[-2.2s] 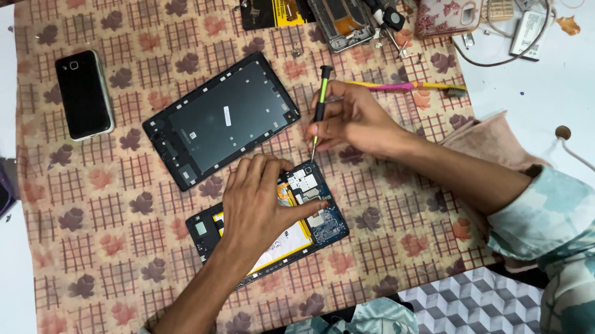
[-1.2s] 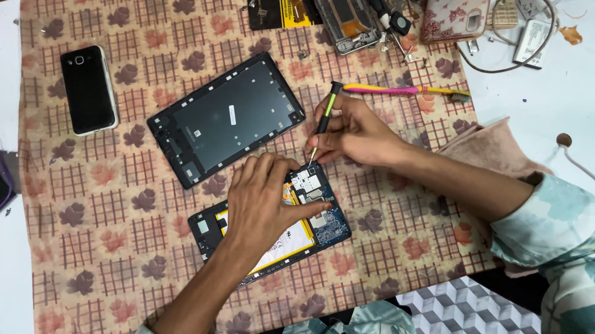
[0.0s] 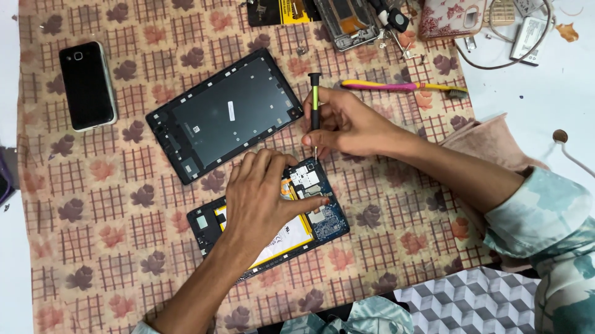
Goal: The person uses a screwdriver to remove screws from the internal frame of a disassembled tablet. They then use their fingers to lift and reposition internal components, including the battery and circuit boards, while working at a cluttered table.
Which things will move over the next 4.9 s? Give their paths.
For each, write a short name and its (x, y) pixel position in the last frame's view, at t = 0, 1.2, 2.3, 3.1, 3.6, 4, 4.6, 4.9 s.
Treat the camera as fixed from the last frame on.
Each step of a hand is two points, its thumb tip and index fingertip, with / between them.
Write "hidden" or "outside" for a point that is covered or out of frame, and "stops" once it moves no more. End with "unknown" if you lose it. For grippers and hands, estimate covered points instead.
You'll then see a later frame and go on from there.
black and green precision screwdriver: (315, 114) (309, 146) (266, 190) (286, 164) (290, 163) (286, 164) (289, 154) (283, 160)
left hand: (323, 208)/(291, 166) (286, 185)/(287, 168) (278, 192)/(281, 177) (282, 187)/(280, 164) (281, 188)/(280, 172) (283, 188)/(277, 170) (281, 173)/(276, 153) (283, 174)/(276, 157)
right hand: (305, 141)/(307, 124) (304, 159)/(319, 123) (312, 176)/(271, 184) (293, 171)/(298, 146) (295, 175)/(306, 142) (287, 181)/(294, 128) (282, 172)/(282, 131) (287, 167)/(278, 138)

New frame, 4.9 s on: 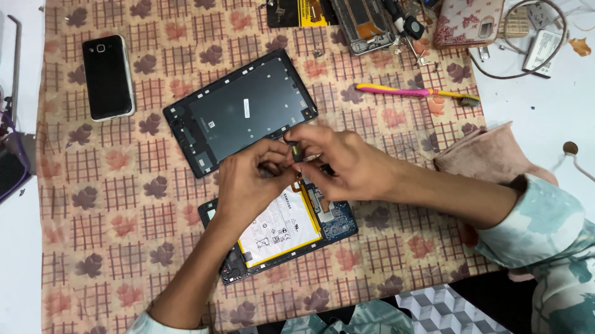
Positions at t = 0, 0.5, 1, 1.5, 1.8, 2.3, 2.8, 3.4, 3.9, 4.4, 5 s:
black and green precision screwdriver: (297, 155) (300, 160) (304, 153) (301, 153) (302, 151) (299, 152) (296, 151) (301, 146) (303, 159) (299, 172) (302, 160)
right hand: (299, 163)/(293, 132) (298, 176)/(299, 144) (302, 169)/(298, 136) (296, 170)/(298, 133) (306, 165)/(295, 122) (298, 165)/(291, 128) (289, 166)/(282, 126) (304, 157)/(287, 117) (306, 175)/(299, 147) (306, 186)/(297, 174) (304, 163)/(290, 142)

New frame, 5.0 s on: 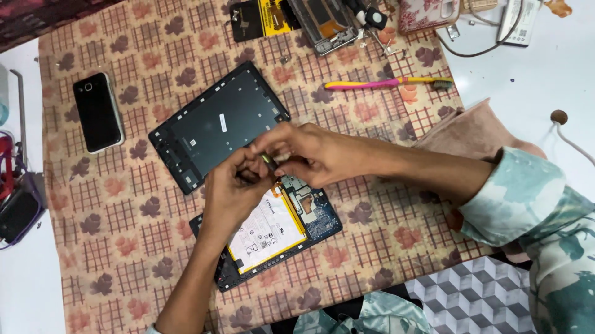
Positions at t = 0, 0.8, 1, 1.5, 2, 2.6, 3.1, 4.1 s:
black and green precision screwdriver: (270, 163) (312, 110) (303, 126) (300, 125) (301, 119) stops
left hand: (272, 175)/(267, 167) (310, 218)/(283, 167) (306, 207)/(279, 170) (302, 216)/(279, 169) (319, 218)/(274, 171) (327, 207)/(277, 175) (326, 205)/(276, 172) (324, 205)/(274, 168)
right hand: (276, 166)/(252, 148) (293, 134)/(320, 130) (285, 154)/(317, 141) (284, 155)/(310, 142) (282, 152)/(307, 140) (283, 147)/(306, 137) stops

